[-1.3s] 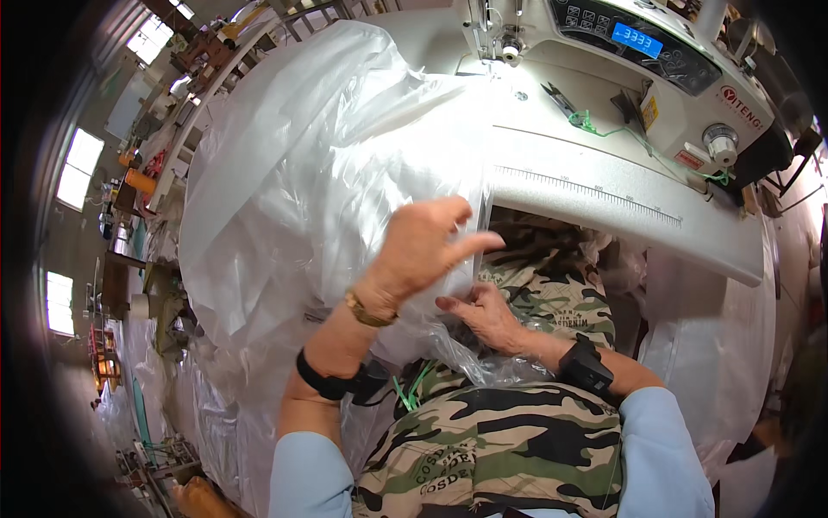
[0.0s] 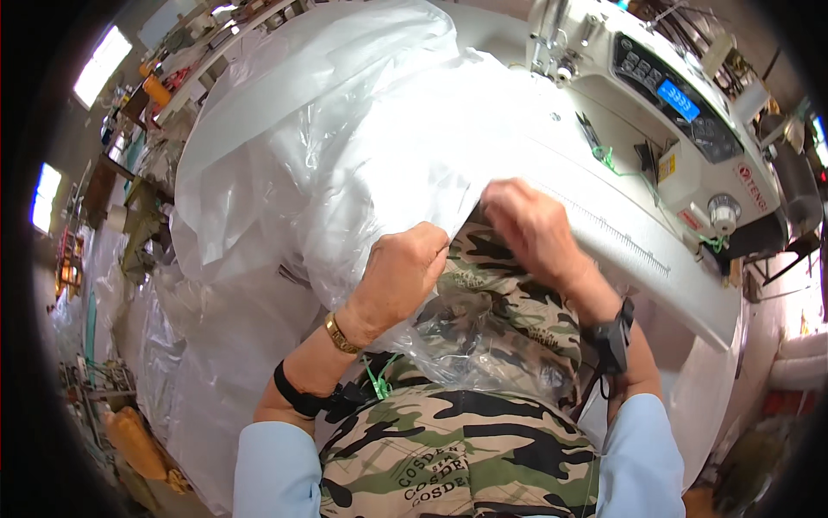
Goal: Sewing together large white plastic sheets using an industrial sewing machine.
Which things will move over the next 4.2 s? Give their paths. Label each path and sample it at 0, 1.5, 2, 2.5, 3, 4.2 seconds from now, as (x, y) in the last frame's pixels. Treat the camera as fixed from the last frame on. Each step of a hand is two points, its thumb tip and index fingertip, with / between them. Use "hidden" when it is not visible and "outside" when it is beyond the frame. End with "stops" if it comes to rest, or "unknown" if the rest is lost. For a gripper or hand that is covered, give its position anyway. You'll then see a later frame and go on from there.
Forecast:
large white plastic sheet with clear film layer: (369, 175) (395, 161) (402, 146) (420, 122) (407, 92) (373, 150)
left hand: (446, 252)/(440, 246) (449, 269)/(465, 253) (447, 269)/(462, 255) (466, 217)/(471, 212) (505, 135)/(499, 140) (326, 295)/(328, 290)
right hand: (489, 216)/(489, 203) (514, 135)/(524, 126) (508, 140)/(523, 128) (505, 141)/(522, 127) (515, 139)/(515, 124) (490, 248)/(507, 212)

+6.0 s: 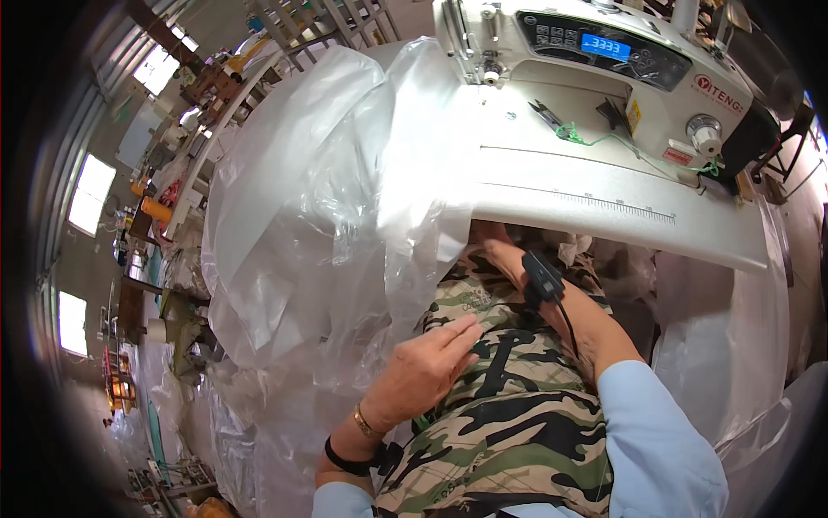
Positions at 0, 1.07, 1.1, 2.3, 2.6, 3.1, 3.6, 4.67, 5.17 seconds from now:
large white plastic sheet with clear film layer: (362, 201) (392, 222) (391, 226) (399, 226) (405, 228) (400, 226) (395, 229) (373, 226) (368, 240)
left hand: (472, 357)/(477, 327) (448, 334)/(404, 286) (449, 335)/(407, 288) (382, 248)/(392, 219) (376, 259)/(390, 224) (487, 296)/(470, 294) (474, 302)/(473, 297) (442, 309)/(445, 303) (458, 327)/(460, 325)
right hand: (471, 211)/(458, 209) (517, 328)/(513, 340) (520, 320)/(516, 332) (483, 285)/(474, 302) (477, 291)/(468, 308) (471, 329)/(466, 333) (491, 297)/(493, 299) (387, 307)/(373, 301) (496, 256)/(485, 245)

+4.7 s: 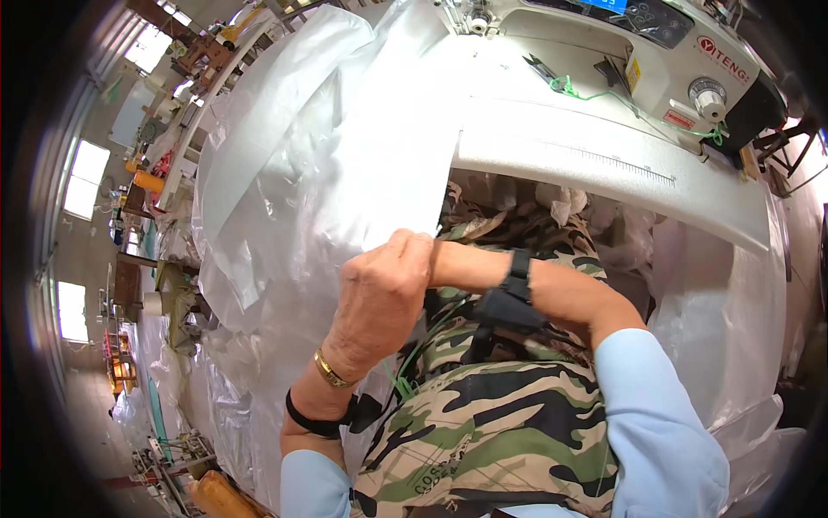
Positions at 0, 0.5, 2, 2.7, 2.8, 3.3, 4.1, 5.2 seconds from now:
large white plastic sheet with clear film layer: (349, 175) (346, 190) (347, 209) (363, 169) (362, 157) (365, 134) (355, 128) (378, 163)
left hand: (418, 259)/(421, 252) (438, 281)/(440, 278) (438, 279)/(439, 234) (456, 266)/(462, 244) (455, 266)/(462, 244) (445, 217)/(452, 199) (448, 107)/(451, 95) unknown
right hand: (366, 260)/(352, 254) (480, 208)/(468, 196) (471, 124)/(459, 118) (465, 117)/(469, 99) (463, 119)/(469, 101) (449, 128)/(456, 90) (465, 103)/(457, 92) (416, 198)/(410, 189)

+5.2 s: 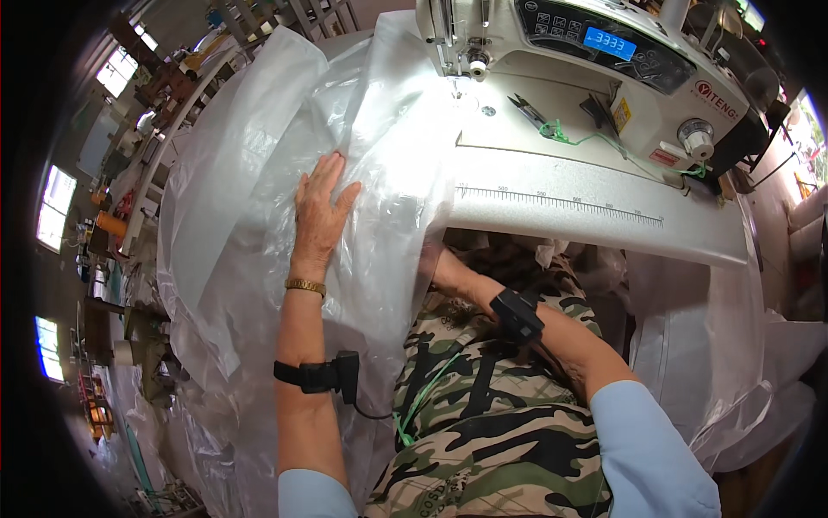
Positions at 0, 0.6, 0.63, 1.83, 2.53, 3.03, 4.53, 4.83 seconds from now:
large white plastic sheet with clear film layer: (356, 214) (376, 223) (377, 222) (369, 247) (367, 253) (360, 264) (352, 281) (345, 286)
right hand: (400, 251)/(391, 240) (453, 366)/(438, 359) (458, 371)/(441, 365) (461, 357)/(452, 351) (460, 364)/(449, 356) (454, 366)/(450, 363) (455, 388)/(465, 382) (463, 337)/(455, 333)

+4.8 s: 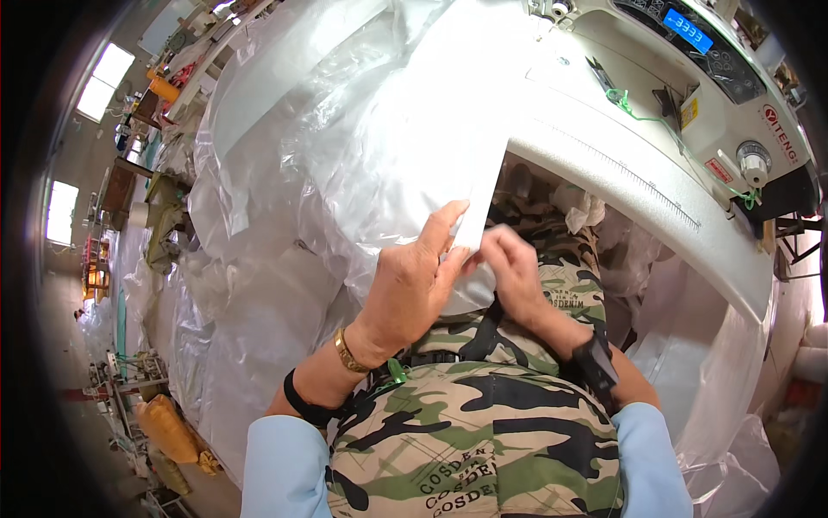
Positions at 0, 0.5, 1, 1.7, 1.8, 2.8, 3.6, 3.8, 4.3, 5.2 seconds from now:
large white plastic sheet with clear film layer: (375, 162) (373, 160) (365, 163) (373, 153) (377, 153) (401, 126) (409, 95) (412, 81) (405, 74) (406, 123)
left hand: (462, 248)/(462, 206) (448, 274)/(481, 227) (465, 272)/(483, 231) (462, 265)/(471, 216) (463, 266)/(465, 216) (495, 272)/(497, 257) (469, 214)/(480, 192) (478, 178)/(486, 162) (510, 85)/(508, 86) (461, 261)/(476, 238)
right hand: (470, 255)/(464, 251) (445, 233)/(441, 219) (537, 110)/(512, 97) (521, 99)/(520, 98) (521, 100)/(519, 99) (529, 100)/(533, 82) (497, 108)/(520, 74) (495, 107)/(518, 72) (519, 82)/(515, 64) (531, 192)/(524, 181)

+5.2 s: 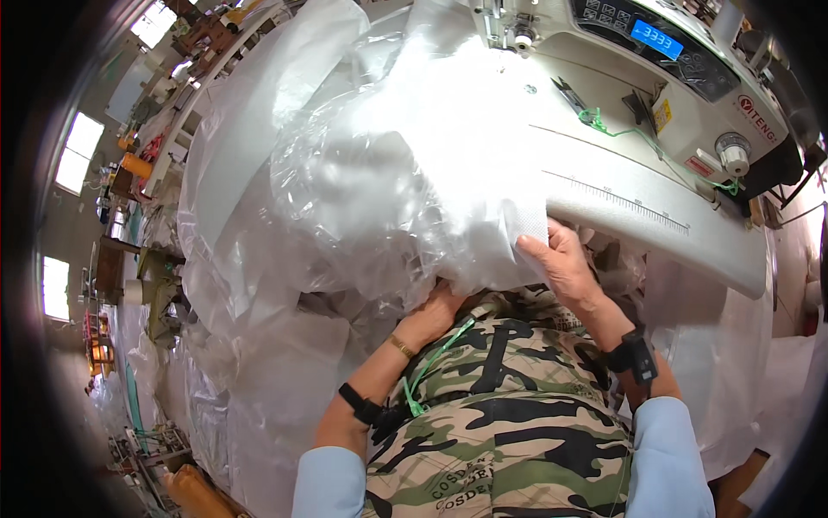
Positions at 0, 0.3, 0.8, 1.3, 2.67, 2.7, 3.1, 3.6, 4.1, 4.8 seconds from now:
large white plastic sheet with clear film layer: (382, 181) (378, 176) (370, 178) (354, 177) (369, 180) (372, 182) (373, 198) (367, 220) (370, 230) (363, 231)
left hand: (462, 303)/(472, 278) (346, 254)/(339, 236) (301, 281)/(303, 260) (460, 240)/(483, 200) (426, 263)/(414, 261) (429, 265)/(417, 263) (423, 272)/(409, 253) (391, 292)/(396, 275) (367, 274)/(369, 267) (321, 238)/(323, 227)
right hand: (519, 234)/(510, 221) (489, 253)/(471, 256) (446, 267)/(442, 274) (446, 276)/(447, 284) (425, 284)/(423, 284) (418, 287)/(416, 293) (468, 288)/(450, 298) (488, 281)/(464, 290) (482, 308)/(471, 287) (494, 257)/(490, 268)

